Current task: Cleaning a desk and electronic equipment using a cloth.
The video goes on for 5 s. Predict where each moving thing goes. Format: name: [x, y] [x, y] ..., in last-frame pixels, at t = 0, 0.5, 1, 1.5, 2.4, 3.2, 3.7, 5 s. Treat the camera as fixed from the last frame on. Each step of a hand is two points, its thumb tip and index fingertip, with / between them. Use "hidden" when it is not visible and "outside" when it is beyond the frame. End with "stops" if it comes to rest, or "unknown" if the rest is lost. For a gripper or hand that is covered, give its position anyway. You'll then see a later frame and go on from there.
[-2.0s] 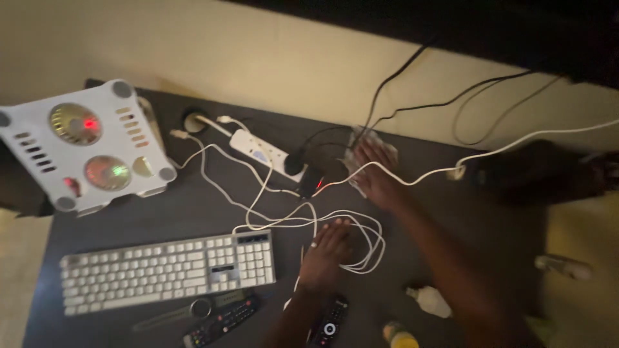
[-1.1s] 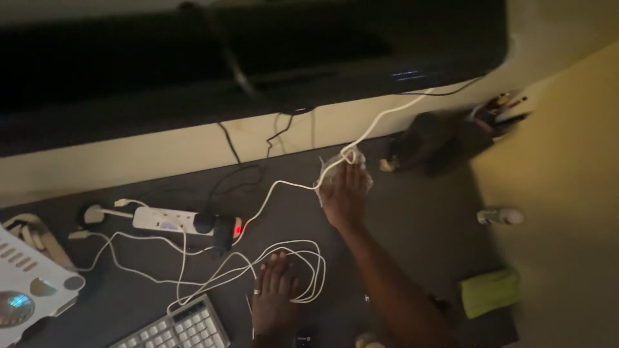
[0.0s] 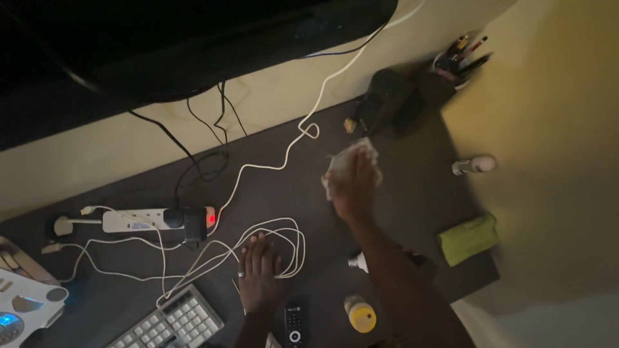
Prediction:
grey cleaning cloth: [352, 164] [372, 148] [401, 144] [417, 142] [423, 194] [455, 194] [455, 135] [427, 67]
small bottle with pink cap: [474, 165] [474, 165] [474, 165] [474, 165] [474, 165] [453, 161] [389, 175] [376, 160]
left hand: [278, 257]/[270, 243] [275, 253]/[267, 239] [273, 249]/[266, 236] [279, 252]/[271, 240] [316, 268]/[311, 254] [461, 169]/[445, 154] [396, 178]/[385, 162] [400, 116]/[395, 120]
right hand: [326, 174]/[354, 150] [348, 149]/[379, 130] [383, 147]/[410, 135] [400, 167]/[408, 144] [406, 215]/[418, 185] [424, 202]/[450, 187] [430, 143]/[459, 122] [419, 87]/[417, 62]

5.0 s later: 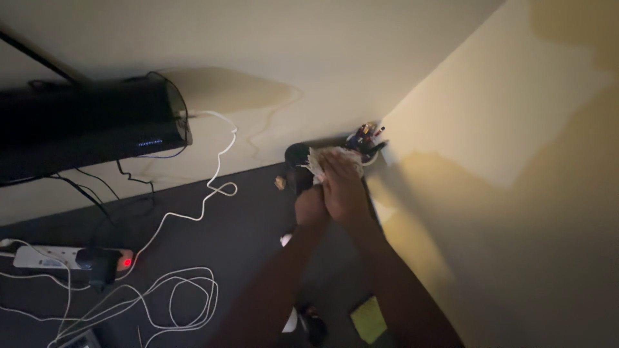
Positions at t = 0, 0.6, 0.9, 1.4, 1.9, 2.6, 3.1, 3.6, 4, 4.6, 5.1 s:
grey cleaning cloth: [331, 162] [366, 180] [318, 157] [332, 159] [349, 200] [274, 155] [314, 170] [279, 147] [304, 175] [127, 260] [109, 218]
white power strip: [73, 258] [73, 258] [73, 258] [73, 258] [73, 258] [73, 258] [73, 258] [73, 258] [73, 258] [73, 258] [107, 254]
left hand: [328, 193]/[325, 195] [335, 190]/[325, 188] [335, 190]/[329, 190] [332, 191]/[329, 193] [325, 193]/[319, 198] [296, 164]/[288, 155] [301, 166]/[284, 149] [298, 160]/[291, 151] [295, 212]/[290, 199] [87, 317]/[84, 312] [67, 252]/[54, 232]
right hand: [323, 178]/[323, 157] [397, 172]/[386, 168] [330, 166]/[329, 154] [327, 172]/[330, 155] [371, 199]/[358, 191] [287, 168]/[283, 151] [324, 172]/[320, 165] [278, 159]/[274, 144] [321, 174]/[311, 166] [130, 262]/[129, 245] [117, 214]/[115, 208]

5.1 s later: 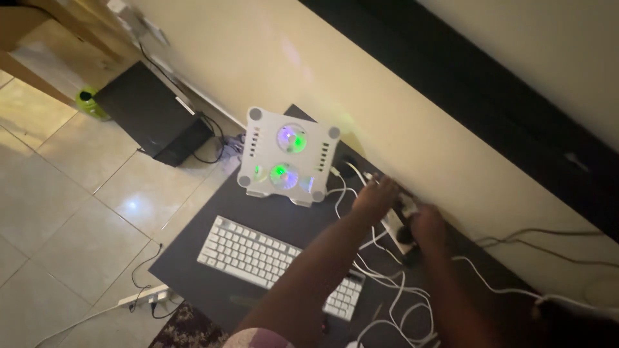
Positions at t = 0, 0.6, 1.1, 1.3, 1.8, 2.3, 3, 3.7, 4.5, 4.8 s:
grey cleaning cloth: [406, 204] [376, 175] [347, 151] [348, 155] [361, 163] [346, 144] [387, 195] [407, 203] [430, 215] [416, 228]
white power strip: [395, 227] [380, 222] [382, 228] [383, 231] [382, 229] [382, 219] [386, 214] [382, 207] stops
left hand: [385, 202]/[394, 185] [373, 217]/[378, 204] [377, 223]/[380, 213] [373, 220]/[377, 207] [372, 218]/[375, 206] [371, 207]/[373, 195] [374, 189]/[374, 184] [361, 196]/[375, 177] stops
right hand: [418, 211]/[418, 205] [377, 178]/[383, 181] [346, 157]/[342, 148] [355, 164]/[347, 157] [370, 171]/[364, 159] [355, 150]/[345, 142] [375, 212]/[370, 199] [408, 218]/[409, 200] [433, 237]/[434, 219] [413, 258]/[411, 235]

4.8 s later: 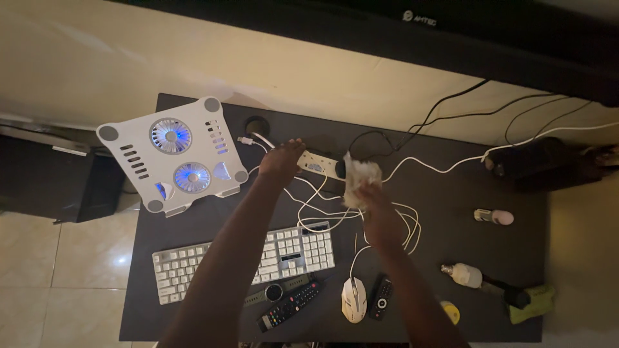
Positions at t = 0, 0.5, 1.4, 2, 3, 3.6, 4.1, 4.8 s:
grey cleaning cloth: [361, 182] [357, 261] [356, 297] [399, 336] [339, 302] [299, 327] [295, 335] [277, 314]
smartwatch with green strap: [274, 292] [274, 292] [274, 285] [269, 297] [295, 344] [287, 334] [279, 325] hidden
left hand: [299, 172]/[303, 145] [298, 176]/[304, 148] [278, 287]/[266, 269] [270, 297]/[260, 280] [257, 319]/[296, 310] [263, 309]/[305, 311] [232, 310]/[287, 302] [246, 305]/[301, 302]
right hand: [371, 211]/[359, 192] [375, 263]/[372, 255] [376, 289]/[368, 281] [415, 329]/[404, 319] [369, 301]/[355, 281] [288, 346]/[288, 320] [311, 341]/[301, 327] [285, 322]/[290, 309]

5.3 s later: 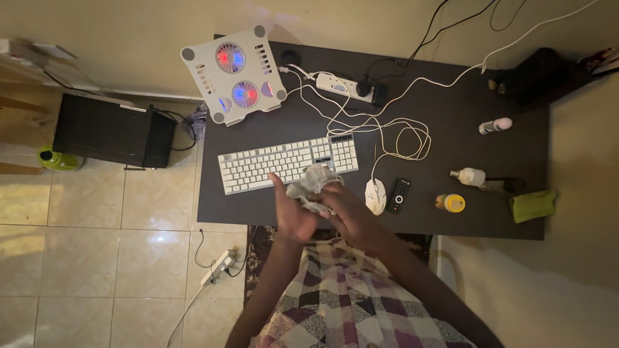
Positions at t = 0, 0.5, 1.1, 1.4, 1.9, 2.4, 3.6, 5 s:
grey cleaning cloth: [314, 188] [352, 203] [350, 192] [356, 207] [365, 196] [415, 202] [454, 210] [489, 204]
smartwatch with green strap: hidden [310, 173] [335, 208] [342, 214] [346, 209] [389, 199] [443, 182] [423, 112]
left hand: [268, 179]/[322, 170] [286, 160]/[319, 159] [354, 214]/[326, 176] [357, 228]/[335, 180] [358, 222]/[340, 178] [413, 207]/[406, 206] [473, 184]/[461, 180] [459, 201]/[463, 207]
right hand: [322, 212]/[316, 197] [374, 197]/[359, 191] [366, 194]/[349, 187] [365, 197]/[351, 193] [378, 195]/[374, 184] [427, 202]/[420, 192] [454, 228]/[451, 215] [515, 224]/[505, 195]

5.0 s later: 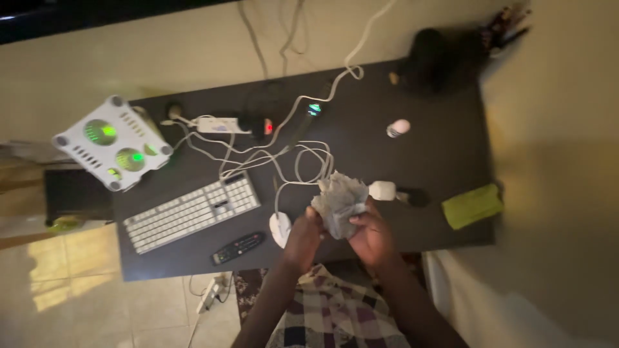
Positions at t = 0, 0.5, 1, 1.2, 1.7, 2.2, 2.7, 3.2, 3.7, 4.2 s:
grey cleaning cloth: [339, 203] [285, 228] [218, 281] [215, 297] [216, 324] [227, 340] outside outside outside outside
left hand: [311, 209]/[326, 211] [272, 220]/[279, 220] [200, 266]/[219, 259] [201, 278]/[222, 267] [205, 303]/[223, 296] [223, 325]/[237, 306] [213, 338]/[227, 329] outside outside outside
right hand: [355, 221]/[349, 189] [303, 240]/[305, 215] [242, 299]/[246, 281] [231, 321]/[237, 301] outside/[259, 345] outside outside outside outside outside

